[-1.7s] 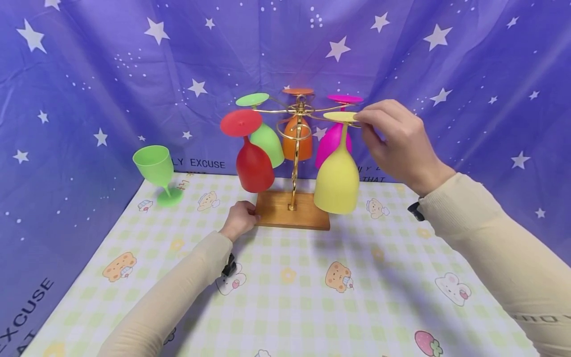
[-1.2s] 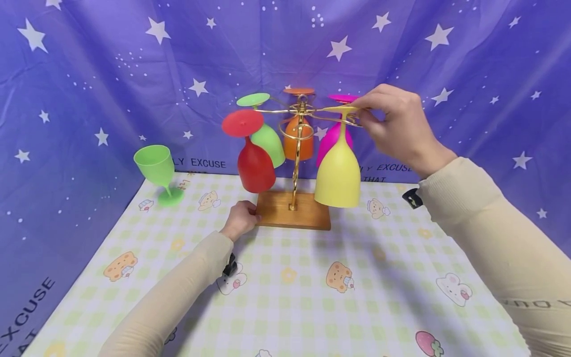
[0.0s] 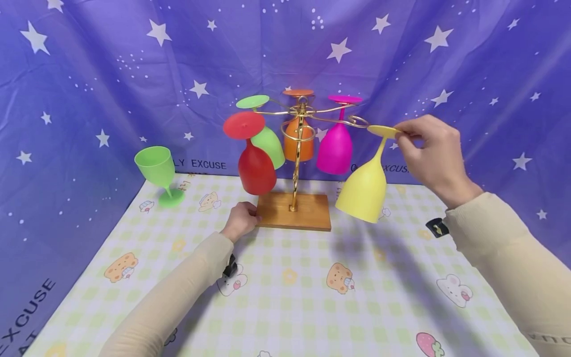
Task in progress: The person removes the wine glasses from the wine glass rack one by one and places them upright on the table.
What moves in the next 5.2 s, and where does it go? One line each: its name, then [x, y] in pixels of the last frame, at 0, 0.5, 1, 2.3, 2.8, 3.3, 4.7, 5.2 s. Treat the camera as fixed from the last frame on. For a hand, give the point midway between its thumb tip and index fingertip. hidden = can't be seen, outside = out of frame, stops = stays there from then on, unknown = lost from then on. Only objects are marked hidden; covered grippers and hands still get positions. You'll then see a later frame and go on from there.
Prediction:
yellow plastic wine glass: [366, 185] [352, 222] [331, 234] [294, 232] [274, 226] [244, 214] [204, 172] [199, 172]
left hand: [265, 216] [265, 218] [286, 242] [282, 240] [262, 234] [234, 221] [202, 169] [199, 170]
right hand: [406, 131] [397, 178] [382, 203] [348, 227] [342, 221] [346, 213] [337, 219] [337, 220]

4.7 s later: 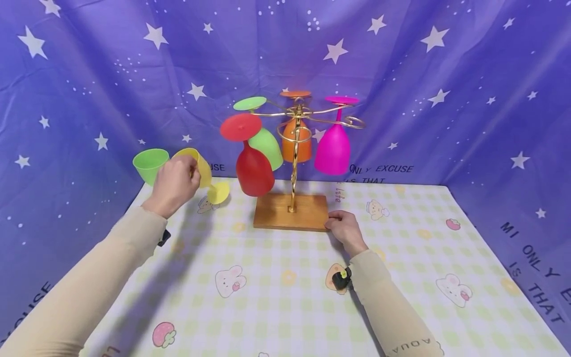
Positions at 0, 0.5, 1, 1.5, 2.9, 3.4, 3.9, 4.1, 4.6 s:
yellow plastic wine glass: [202, 174] [197, 174] [197, 175] [197, 175] [188, 176] stops
left hand: [200, 170] [196, 172] [198, 170] [200, 169] [248, 207] [260, 212] [266, 216] stops

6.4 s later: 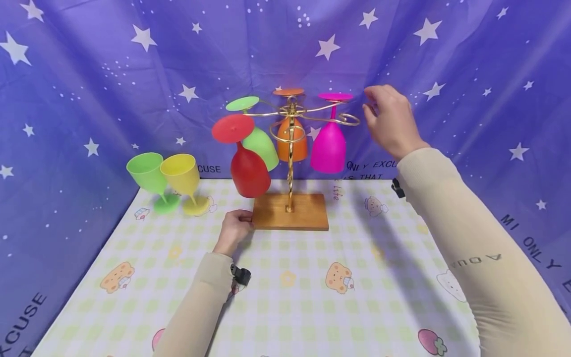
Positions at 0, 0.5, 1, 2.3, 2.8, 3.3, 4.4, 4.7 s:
magenta plastic wine glass: [329, 142] [329, 142] [333, 144] [337, 145] [327, 143] [333, 141] [350, 170] [340, 184]
right hand: [372, 97] [355, 96] [359, 99] [348, 86] [342, 87] [353, 87] [391, 123] [387, 142]

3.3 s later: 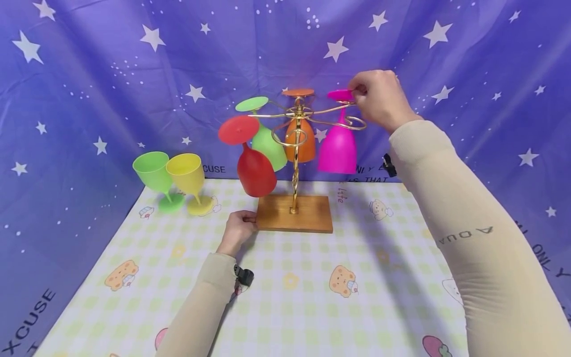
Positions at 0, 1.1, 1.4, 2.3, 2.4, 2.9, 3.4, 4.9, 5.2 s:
magenta plastic wine glass: [339, 143] [356, 173] [346, 186] [328, 216] [326, 217] [320, 218] [310, 218] [225, 207] [198, 200]
left hand: [264, 224] [263, 223] [265, 221] [311, 233] [314, 234] [313, 232] [307, 227] [233, 216] [206, 209]
right hand: [362, 89] [399, 126] [395, 145] [380, 194] [378, 196] [371, 207] [360, 220] [338, 216] [337, 218]

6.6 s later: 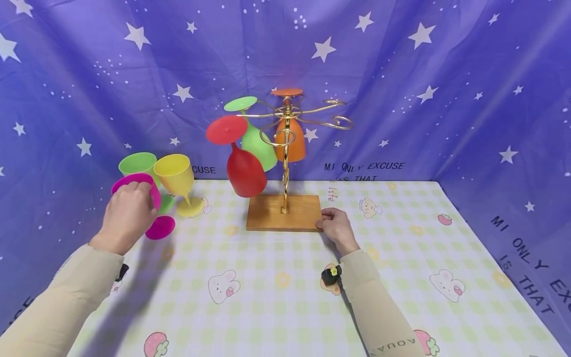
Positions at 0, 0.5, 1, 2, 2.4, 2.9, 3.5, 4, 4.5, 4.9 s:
magenta plastic wine glass: [147, 197] [152, 199] [135, 193] stops
red plastic wine glass: [243, 166] [243, 166] [243, 166] [240, 168] [231, 168] [233, 166] [243, 173] [261, 186] [277, 189] [296, 194]
left hand: [154, 201] [159, 191] [198, 162] [228, 135] [223, 126] [231, 115] [239, 124] [268, 136] [290, 136] [311, 143]

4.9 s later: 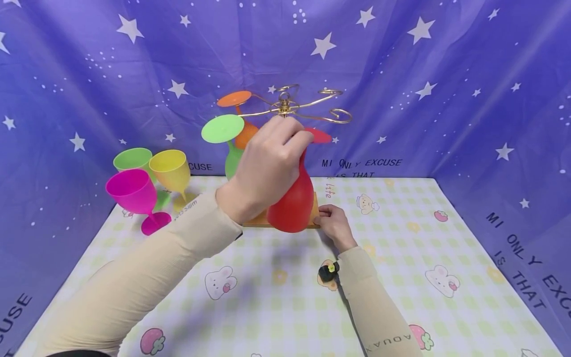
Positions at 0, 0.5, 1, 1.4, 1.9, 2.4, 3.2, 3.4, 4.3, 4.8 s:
red plastic wine glass: [294, 192] [306, 208] [301, 226] [298, 241] [294, 237] [298, 232] [313, 229] [320, 226] [382, 191] [398, 173]
left hand: [310, 141] [322, 161] [303, 184] [282, 198] [256, 202] [256, 208] [271, 221] [275, 223] [254, 213] [253, 214]
right hand: [324, 215] [325, 218] [325, 214] [333, 213] [343, 223] [337, 242] [346, 236] [351, 231] [409, 191] [421, 169]

